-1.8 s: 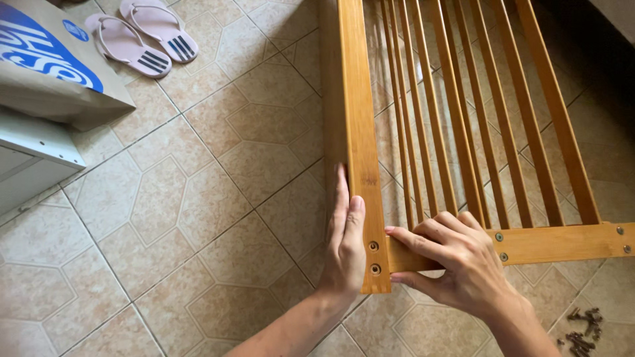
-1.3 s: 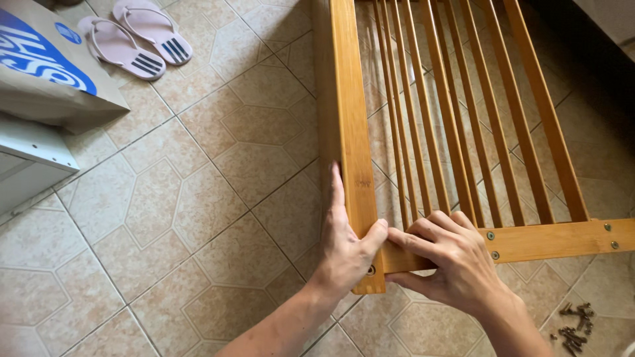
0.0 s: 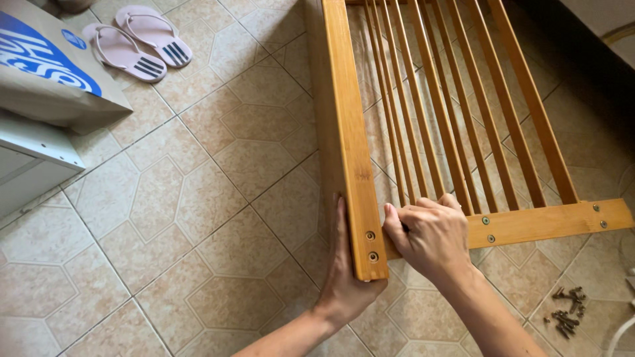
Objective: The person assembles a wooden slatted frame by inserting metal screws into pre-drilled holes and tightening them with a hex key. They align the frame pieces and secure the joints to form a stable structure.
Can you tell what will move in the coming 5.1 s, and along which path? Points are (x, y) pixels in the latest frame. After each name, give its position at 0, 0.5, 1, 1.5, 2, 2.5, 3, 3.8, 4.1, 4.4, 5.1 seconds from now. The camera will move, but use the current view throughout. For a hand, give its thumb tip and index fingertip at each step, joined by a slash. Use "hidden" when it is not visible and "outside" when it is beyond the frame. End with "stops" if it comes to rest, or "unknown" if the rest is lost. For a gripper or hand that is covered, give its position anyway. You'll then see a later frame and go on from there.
solid wooden panel: (343, 134) (341, 131) (347, 135) (350, 128) (380, 126) (401, 125) (395, 134) (368, 137) (366, 137) (364, 138) (360, 137)
metal screw: hidden hidden hidden hidden hidden (554, 313) (587, 317) (434, 256) (434, 256) (432, 258) (438, 254)
metal hex key: hidden hidden hidden hidden hidden hidden hidden (483, 291) (480, 290) (477, 290) (501, 279)
left hand: (383, 265)/(336, 203) (389, 258)/(337, 198) (350, 240)/(324, 181) (391, 204)/(340, 159) (450, 251)/(458, 211) (475, 282)/(476, 210) (463, 302)/(452, 205) (445, 319)/(439, 207) (444, 321)/(439, 209) (446, 316)/(440, 208) (434, 264)/(432, 258)
right hand: (387, 208)/(396, 229) (386, 205)/(394, 231) (396, 208)/(402, 215) (450, 241)/(458, 228) (567, 300)/(571, 296) (545, 310)/(558, 307) (579, 302)/(585, 299) (438, 266)/(445, 253) (436, 269)/(442, 255) (437, 267)/(442, 254) (502, 286)/(482, 251)

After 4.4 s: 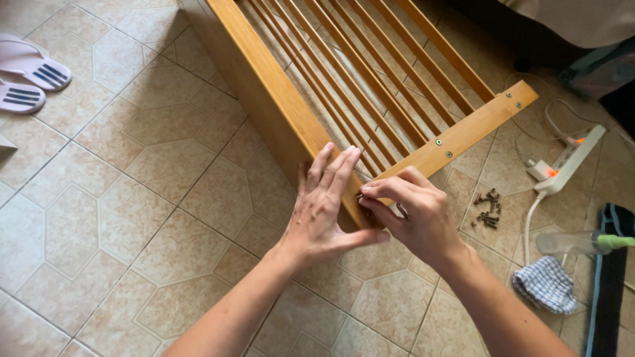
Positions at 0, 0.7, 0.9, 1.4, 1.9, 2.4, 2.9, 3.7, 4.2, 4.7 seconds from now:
solid wooden panel: (268, 104) (265, 105) (263, 104) (274, 95) (285, 92) (280, 97) (275, 96) (270, 94) (267, 93) (264, 94)
metal screw: (359, 196) (364, 192) (362, 192) (363, 193) (364, 184) (364, 185) (364, 186) (368, 185) (363, 187) (361, 193)
metal hex key: (401, 210) (421, 199) (438, 217) (417, 181) (375, 171) (372, 179) (369, 179) (379, 199) (363, 189) (373, 179)
left hand: (385, 243)/(354, 151) (364, 203)/(360, 197) (363, 202)/(358, 194) (362, 201)/(356, 196) (363, 192)/(360, 183) (362, 194)/(360, 186) (363, 196)/(360, 191) (364, 190)/(367, 182) (363, 195)/(367, 174) (363, 243)/(343, 147)
right hand: (366, 204)/(366, 190) (424, 205)/(401, 180) (429, 194)/(415, 172) (405, 185)/(402, 177) (387, 170)/(382, 160) (382, 178)/(378, 170) (377, 184)/(371, 177) (379, 228)/(369, 189) (367, 229)/(348, 210) (367, 150)/(362, 151)

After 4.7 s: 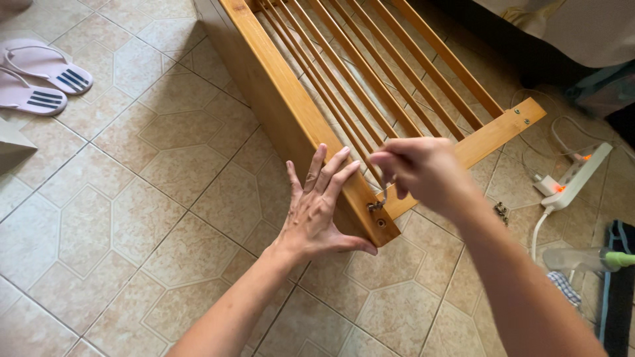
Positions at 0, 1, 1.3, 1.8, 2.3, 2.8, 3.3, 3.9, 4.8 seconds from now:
solid wooden panel: (280, 109) (282, 114) (282, 111) (284, 112) (283, 108) (283, 100) (286, 106) (297, 115) (293, 123)
metal screw: (372, 207) (372, 207) (372, 208) (372, 207) (372, 206) (369, 202) (369, 204) (381, 217) (377, 218)
metal hex key: (384, 194) (365, 176) (388, 201) (389, 191) (389, 182) (379, 198) hidden hidden (387, 213)
left hand: (372, 258)/(354, 162) (370, 257)/(354, 162) (372, 256)/(356, 165) (373, 253)/(356, 164) (372, 254)/(355, 164) (387, 248)/(370, 182) (380, 253)/(371, 182) (386, 255)/(373, 181) (395, 241)/(378, 192)
right hand: (379, 166)/(373, 166) (353, 176)/(350, 165) (400, 199)/(389, 191) (361, 229)/(356, 217) (386, 188)/(373, 184) (383, 206)/(381, 196) (371, 212)/(361, 197) (399, 225)/(382, 210) (395, 217)/(382, 196)

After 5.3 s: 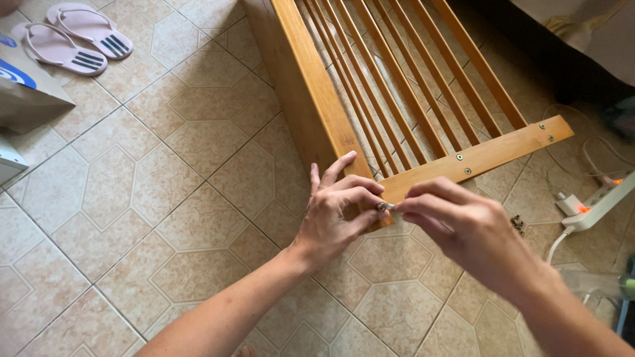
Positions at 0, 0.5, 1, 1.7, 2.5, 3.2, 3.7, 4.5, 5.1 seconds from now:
solid wooden panel: (306, 104) (306, 104) (307, 103) (307, 103) (307, 103) (305, 107) (310, 106) (307, 103) (319, 92)
metal hex key: (392, 207) (379, 230) (347, 191) (399, 197) (395, 198) (391, 200) (371, 231) (392, 159) hidden
left hand: (379, 215)/(382, 209) (377, 208)/(380, 209) (385, 242)/(369, 169) (377, 238)/(372, 166) (381, 240)/(376, 171) (380, 240)/(377, 178) (388, 235)/(385, 178) (395, 219)/(385, 181) (355, 153)/(369, 157)
right hand: (405, 225)/(398, 212) (388, 273)/(373, 243) (346, 190)/(338, 182) (419, 206)/(417, 198) (370, 211)/(362, 199) (402, 203)/(399, 194) (383, 234)/(375, 224) (393, 174)/(386, 145) (398, 217)/(383, 169)

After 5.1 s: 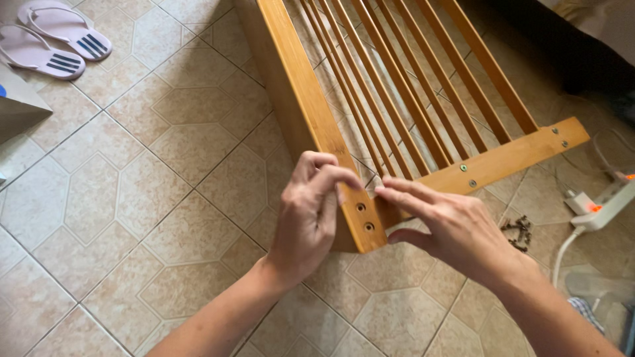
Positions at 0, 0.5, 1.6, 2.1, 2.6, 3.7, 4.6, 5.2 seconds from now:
solid wooden panel: (300, 114) (300, 102) (300, 106) (302, 107) (302, 101) (295, 111) (292, 112) (299, 110)
metal hex key: hidden hidden hidden hidden (460, 182) (400, 257) (410, 251) (439, 217)
left hand: (341, 181)/(357, 186) (374, 157)/(357, 158) (382, 152)/(355, 168) (382, 151)/(356, 169) (362, 176)/(360, 117) (389, 253)/(362, 180) (389, 245)/(372, 188) (381, 267)/(371, 179)
right hand: (392, 242)/(375, 189) (389, 231)/(374, 180) (400, 231)/(384, 192) (397, 230)/(383, 193) (413, 179)/(406, 160) (374, 238)/(367, 225) (381, 237)/(374, 220) (389, 238)/(386, 200)

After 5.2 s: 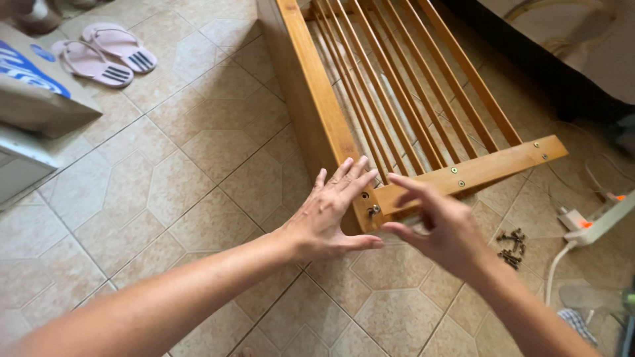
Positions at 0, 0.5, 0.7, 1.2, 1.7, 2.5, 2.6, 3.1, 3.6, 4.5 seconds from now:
metal hex key: (431, 203) (453, 179) (408, 193) (394, 204) (380, 210) (392, 225) (392, 227) (385, 205) (379, 187) (386, 232)
left hand: (379, 249)/(372, 170) (388, 218)/(374, 199) (381, 217)/(376, 206) (379, 216)/(372, 206) (376, 216)/(370, 206) (376, 211)/(374, 199) (372, 210)/(375, 198) (373, 218)/(372, 216) (375, 212)/(374, 200) (388, 224)/(356, 183)
right hand: (386, 221)/(385, 186) (429, 184)/(416, 179) (413, 202)/(408, 193) (392, 208)/(383, 201) (384, 210)/(376, 202) (399, 220)/(376, 195) (409, 229)/(371, 220) (362, 214)/(354, 207) (379, 169)/(372, 164) (385, 228)/(369, 204)

